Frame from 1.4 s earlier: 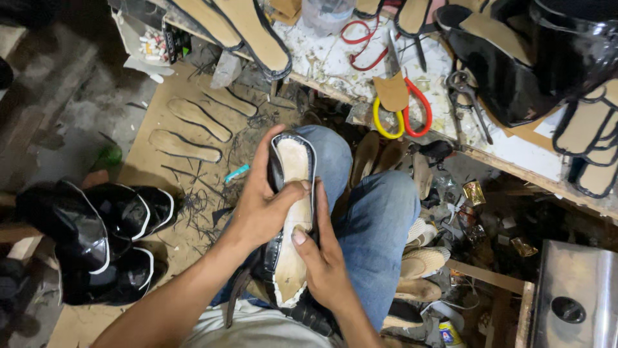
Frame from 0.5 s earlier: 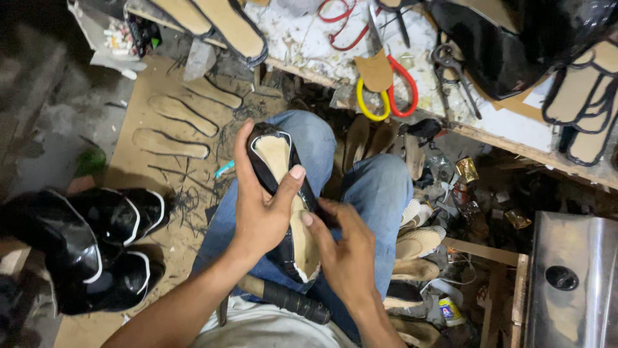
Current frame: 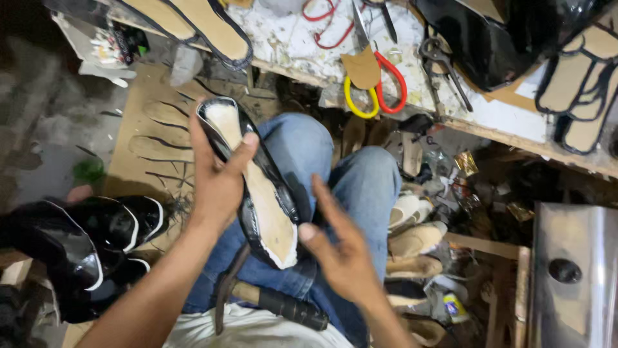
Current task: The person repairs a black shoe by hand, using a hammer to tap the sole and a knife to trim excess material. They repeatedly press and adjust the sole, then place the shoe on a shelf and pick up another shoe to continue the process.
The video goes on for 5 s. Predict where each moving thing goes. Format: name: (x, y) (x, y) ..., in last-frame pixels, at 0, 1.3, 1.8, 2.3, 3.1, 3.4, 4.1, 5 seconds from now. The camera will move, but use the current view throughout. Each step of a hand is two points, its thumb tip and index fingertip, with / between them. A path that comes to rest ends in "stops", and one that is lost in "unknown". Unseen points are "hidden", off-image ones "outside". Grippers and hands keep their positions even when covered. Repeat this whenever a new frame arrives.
black wedge shoe on a wooden last: (251, 184) (265, 194) (255, 198) (269, 222) (313, 182) (364, 180) outside outside
left hand: (249, 140)/(204, 102) (272, 152)/(220, 108) (255, 159)/(211, 118) (255, 187)/(223, 130) (264, 142)/(329, 146) (344, 201)/(344, 167) (299, 160)/(307, 156) (318, 170)/(323, 165)
right hand: (306, 231)/(318, 185) (279, 225)/(290, 181) (288, 219)/(281, 183) (336, 264)/(311, 217) (343, 251)/(357, 210) (337, 247)/(366, 207) outside outside

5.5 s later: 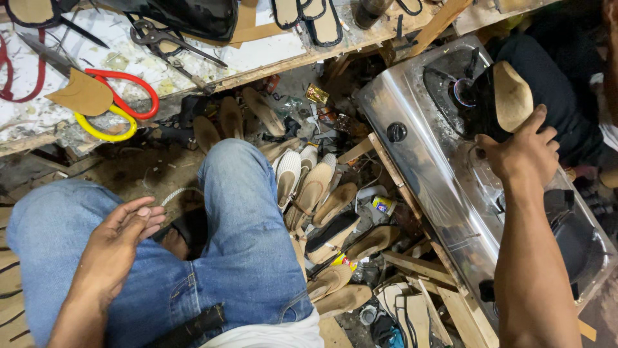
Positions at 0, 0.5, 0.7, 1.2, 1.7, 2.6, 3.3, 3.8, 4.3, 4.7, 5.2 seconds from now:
black wedge shoe on a wooden last: (503, 101) (295, 188) (226, 215) (110, 212) (136, 204) (134, 209) (129, 214) (124, 216) (132, 215) stops
left hand: (143, 213)/(152, 203) (209, 238)/(165, 169) (156, 252)/(123, 185) (68, 244)/(51, 194) (72, 217)/(87, 192) (70, 220)/(81, 193) (77, 230)/(74, 197) (75, 231)/(64, 204) (88, 227)/(80, 199) (87, 225)/(68, 203) (107, 223)/(73, 200)
right hand: (474, 141)/(551, 102) (354, 183)/(325, 171) (265, 176)/(263, 185) (106, 250)/(88, 184) (120, 241)/(94, 206) (125, 242)/(100, 208) (124, 245)/(84, 214) (123, 246)/(90, 212) (122, 244)/(96, 187) (128, 241)/(101, 186) (123, 241)/(100, 178)

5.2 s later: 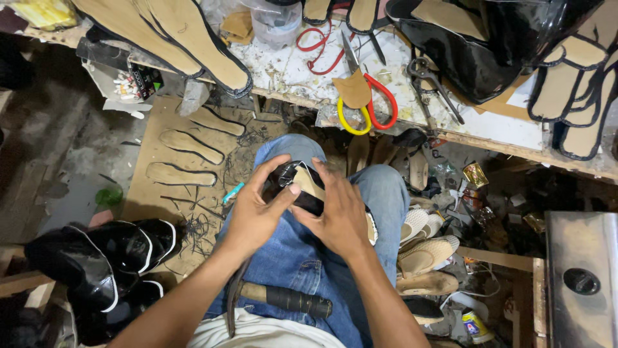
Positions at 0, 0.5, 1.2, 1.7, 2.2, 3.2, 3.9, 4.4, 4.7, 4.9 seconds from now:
black wedge shoe on a wooden last: (313, 195) (311, 207) (266, 281) (254, 276) (253, 268) (259, 269) (266, 274) (316, 205) (341, 209) (339, 210)
cobbler's hammer with black wrapped handle: (272, 296) (272, 296) (272, 296) (272, 296) (272, 296) (272, 296) (272, 296) (272, 296) (272, 296) (257, 289)
left hand: (297, 192)/(287, 160) (279, 181)/(291, 166) (278, 160)/(288, 182) (266, 159)/(276, 183) (265, 161)/(276, 182) (261, 160)/(279, 181) (274, 167)/(290, 185) (267, 163)/(290, 143) (311, 224)/(317, 181) (308, 224)/(315, 179)
right hand: (292, 211)/(318, 159) (296, 236)/(329, 174) (306, 210)/(287, 189) (295, 214)/(278, 192) (291, 220)/(275, 194) (284, 226)/(289, 189) (280, 216)/(291, 199) (321, 255)/(338, 191) (322, 257)/(328, 230) (261, 307)/(261, 280)

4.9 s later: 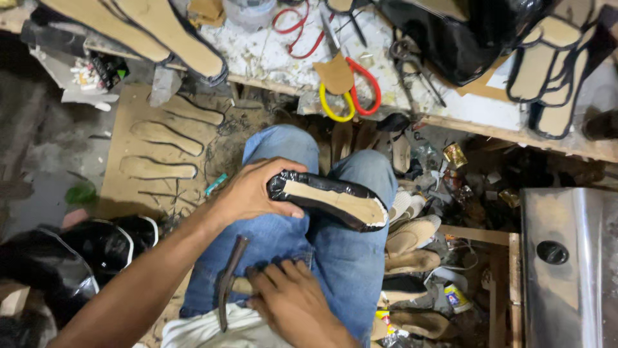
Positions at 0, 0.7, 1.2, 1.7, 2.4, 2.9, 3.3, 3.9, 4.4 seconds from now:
black wedge shoe on a wooden last: (328, 200) (317, 197) (313, 197) (313, 195) (311, 191) (315, 193) (320, 194) (314, 193) (312, 195)
cobbler's hammer with black wrapped handle: (251, 288) (298, 210) (287, 207) (279, 206) (311, 249) (329, 220) (327, 239) (315, 252) (321, 243)
left hand: (298, 216)/(302, 170) (291, 211)/(288, 166) (287, 209)/(285, 163) (287, 206)/(286, 165) (284, 211)/(281, 161) (292, 195)/(285, 163) (293, 188)/(289, 163) (288, 211)/(289, 166) (286, 212)/(285, 164)
right hand: (255, 302)/(253, 274) (341, 218)/(319, 224) (318, 204)/(308, 226) (307, 206)/(306, 219) (315, 229)/(308, 228) (342, 219)/(326, 234) (341, 242)/(333, 242) (322, 229)/(313, 230) (323, 238)/(312, 222)

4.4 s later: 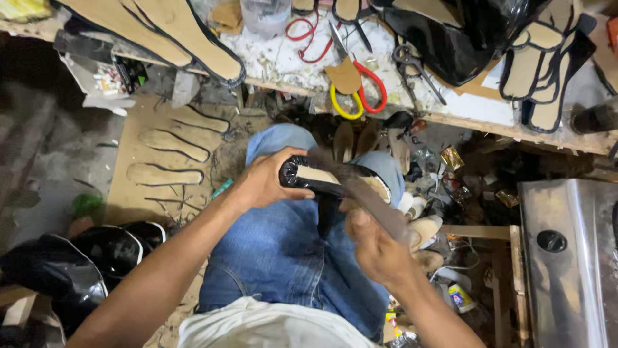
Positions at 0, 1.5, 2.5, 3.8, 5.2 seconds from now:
black wedge shoe on a wooden last: (334, 181) (336, 195) (334, 211) (349, 221) (318, 193)
cobbler's hammer with black wrapped handle: (359, 208) (336, 269) (299, 300) stops
left hand: (310, 197)/(309, 154) (350, 220)/(359, 172) (311, 174)/(348, 189) (311, 194)/(353, 196) (266, 119)/(313, 110)
right hand: (353, 214)/(338, 204) (340, 285)/(343, 273) (308, 290)/(350, 215) (332, 282)/(383, 192) (364, 259)/(334, 218)

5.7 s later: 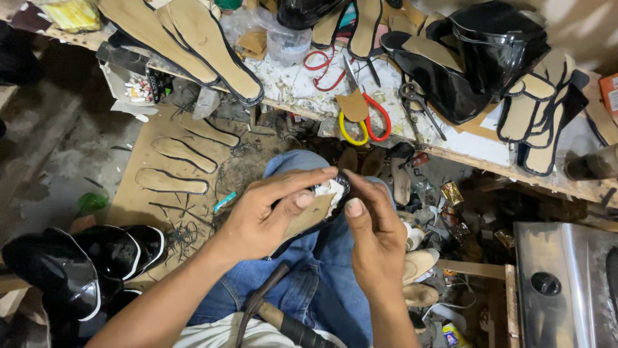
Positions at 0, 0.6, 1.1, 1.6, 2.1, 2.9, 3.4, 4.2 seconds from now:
black wedge shoe on a wooden last: (309, 211) (259, 156) (273, 144) (260, 142) (293, 155) (300, 179) (351, 202) (315, 204)
metal pincers: (418, 106) (412, 97) (398, 150) (309, 225) (318, 217) (396, 95) (409, 98) (409, 98)
left hand: (309, 195)/(329, 171) (256, 110)/(277, 112) (262, 78)/(293, 100) (261, 63)/(282, 86) (293, 125)/(318, 144) (319, 125)/(338, 137) (313, 229)/(326, 177) (295, 207)/(303, 173)
right hand: (347, 201)/(344, 178) (405, 118)/(426, 98) (392, 147)/(381, 145) (306, 225)/(289, 218) (317, 206)/(291, 215) (380, 106)/(389, 88) (410, 193)/(398, 193) (327, 170)/(326, 160)

